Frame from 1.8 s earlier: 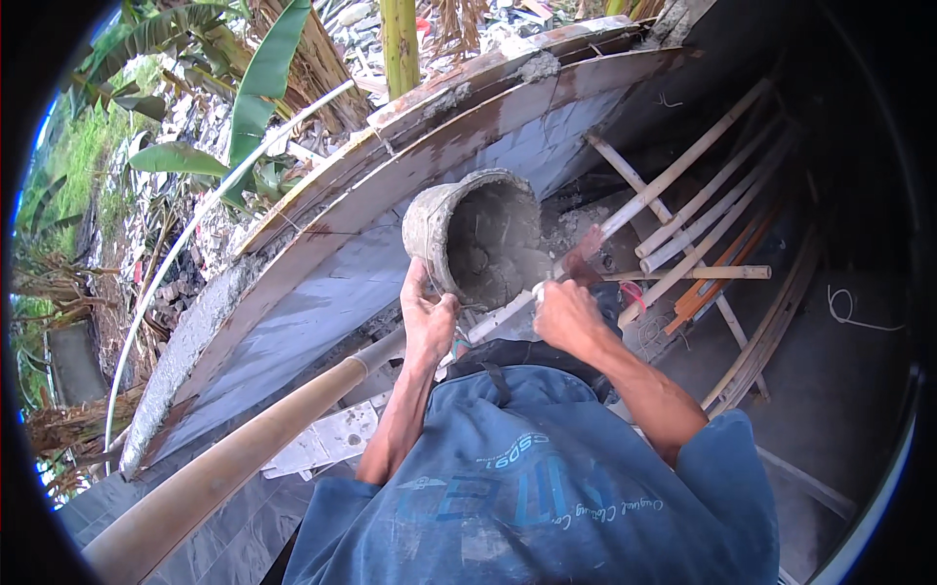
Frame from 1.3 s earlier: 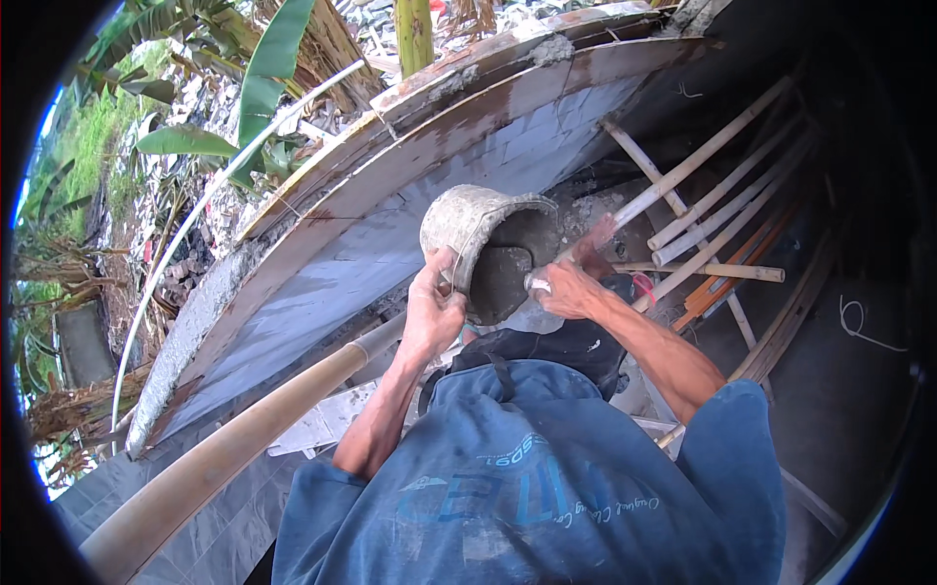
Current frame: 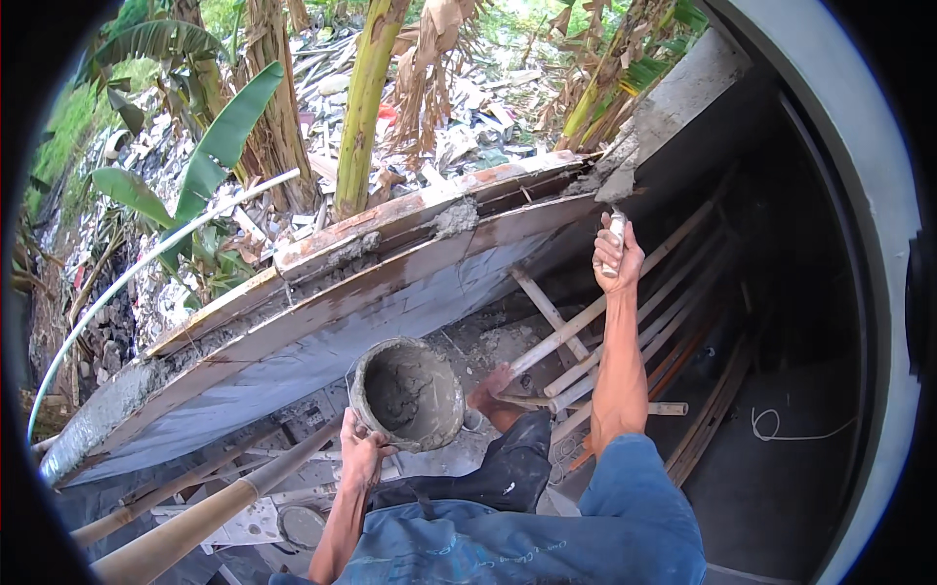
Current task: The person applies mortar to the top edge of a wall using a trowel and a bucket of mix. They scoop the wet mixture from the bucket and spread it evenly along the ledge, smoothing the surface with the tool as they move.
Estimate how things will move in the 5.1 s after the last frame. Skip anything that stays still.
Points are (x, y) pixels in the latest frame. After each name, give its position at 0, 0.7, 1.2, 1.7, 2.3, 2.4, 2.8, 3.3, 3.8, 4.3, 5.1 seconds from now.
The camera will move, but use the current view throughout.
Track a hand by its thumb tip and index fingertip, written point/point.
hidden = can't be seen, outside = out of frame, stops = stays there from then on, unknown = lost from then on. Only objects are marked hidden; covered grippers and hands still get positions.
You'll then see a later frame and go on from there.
small mortar-caked bucket: (407, 393) (397, 389) (379, 405) (382, 415) (379, 400) (386, 387) (400, 390) (389, 415) (380, 413) (399, 408) (431, 376)
white-handled trowel: (616, 205) (421, 396) (434, 388) (431, 417) (383, 433) (392, 425) (497, 321) (584, 207) (599, 342) (576, 468) (554, 429)
left hand: (384, 436)/(371, 402) (364, 430)/(363, 385) (351, 436)/(352, 393) (353, 460)/(354, 418) (342, 457)/(338, 422) (349, 444)/(341, 413) (367, 441)/(357, 414) (366, 456)/(354, 429) (357, 436)/(346, 425) (386, 417)/(377, 404) (414, 458)/(414, 444)
right hand: (631, 222)/(605, 215) (441, 431)/(441, 412) (441, 415)/(443, 397) (448, 439)/(452, 429) (403, 464)/(403, 458) (414, 455)/(414, 453) (512, 342)/(498, 341) (600, 214)/(572, 216) (615, 359)/(586, 359) (586, 481)/(568, 475) (557, 436)/(545, 445)

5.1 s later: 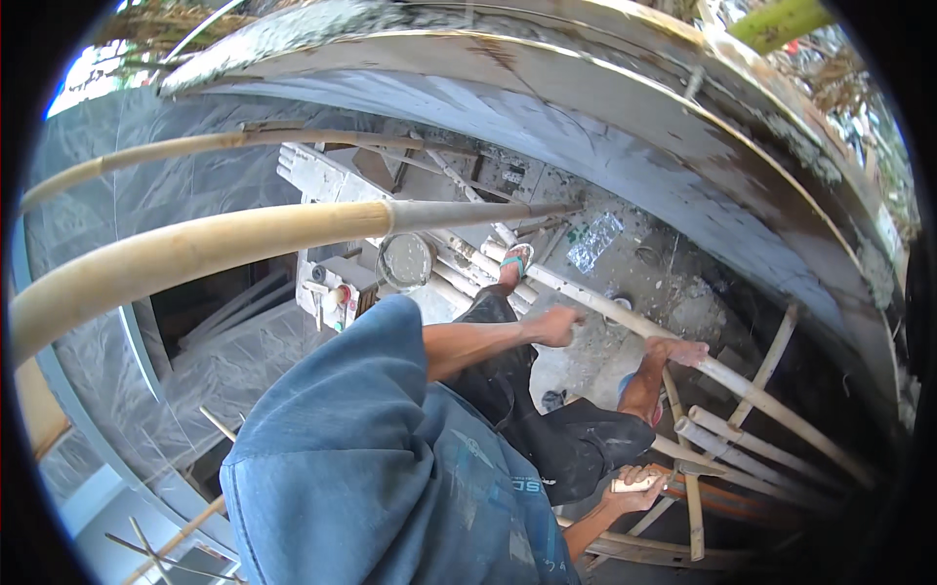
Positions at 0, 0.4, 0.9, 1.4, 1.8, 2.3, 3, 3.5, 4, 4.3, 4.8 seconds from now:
white-handled trowel: (671, 474) (585, 388) (422, 250) (393, 253) (421, 251) (386, 243) (462, 184) (564, 297) (641, 313) (797, 471) hidden
mortar bucket with wire handle: (404, 259) (404, 259) (404, 259) (404, 259) (401, 259) (433, 263) (507, 291) (537, 293) (555, 350) (639, 379) (853, 498)
left hand: (565, 332)/(579, 321) (405, 298)/(405, 290) (413, 301)/(404, 313) (405, 283)/(401, 297) (416, 265)/(417, 270) (444, 264)/(452, 265) (504, 271)/(523, 277) (509, 274)/(524, 307) (415, 220)/(442, 225) (611, 267)/(637, 286) (835, 393)/(842, 421)
right hand: (663, 480)/(650, 472) (560, 381)/(574, 390) (407, 236)/(425, 232) (357, 212)/(373, 185) (394, 212)/(414, 191) (368, 220)/(388, 204) (429, 234)/(452, 224) (529, 321)/(554, 316) (569, 355)/(584, 349) (670, 537)/(699, 512) unknown

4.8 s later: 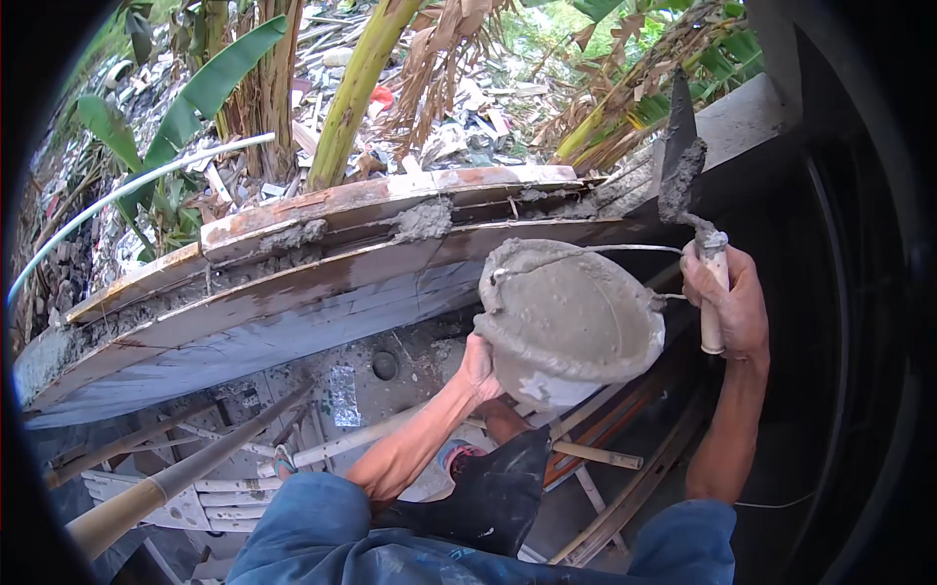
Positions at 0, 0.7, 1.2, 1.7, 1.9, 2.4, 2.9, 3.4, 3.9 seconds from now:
white-handled trowel: (691, 205) (686, 136) (698, 120) (661, 90) (663, 91) (684, 90) (658, 238) (376, 433) (252, 406)
mortar bucket with wire handle: (568, 322) (622, 219) (625, 198) (584, 187) (576, 190) (598, 184) (478, 340) (301, 465) (255, 449)
left hand: (492, 307)/(531, 305) (585, 230)/(618, 237) (614, 223)/(605, 235) (573, 210)/(562, 227) (578, 218)/(554, 231) (579, 207)/(579, 212) (401, 329)/(444, 334) (292, 486)/(271, 435) (238, 469)/(220, 446)
right hand: (682, 263)/(685, 269) (674, 168)/(678, 156) (681, 143)/(684, 138) (644, 125)/(646, 123) (643, 119)/(643, 115) (672, 131)/(674, 128) (650, 276)/(627, 286) (350, 458)/(338, 453) (262, 471)/(270, 464)

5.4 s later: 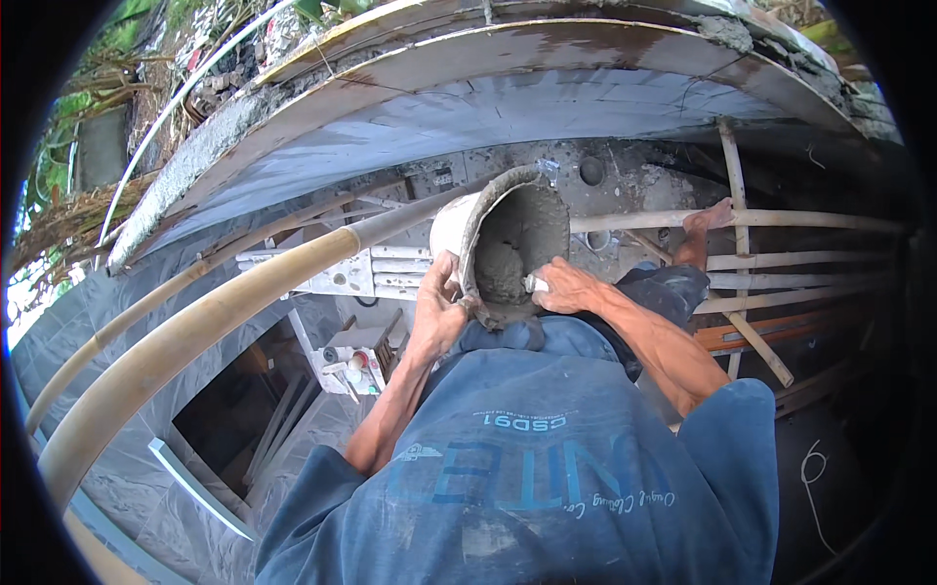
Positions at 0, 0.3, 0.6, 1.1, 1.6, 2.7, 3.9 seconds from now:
white-handled trowel: (515, 278) (543, 239) (706, 151) hidden (633, 224) (529, 253) hidden
mortar bucket with wire handle: (499, 246) (528, 207) (558, 190) (560, 212) (554, 214) (511, 225) (576, 212)
left hand: (478, 301)/(475, 268) (473, 265)/(472, 229) (499, 242)/(499, 212) (527, 248)/(520, 224) (523, 246)/(521, 219) (486, 284)/(485, 260) (544, 250)/(536, 233)
right hand: (543, 293)/(547, 281) (582, 279)/(585, 269) (737, 219)/(728, 216) unknown

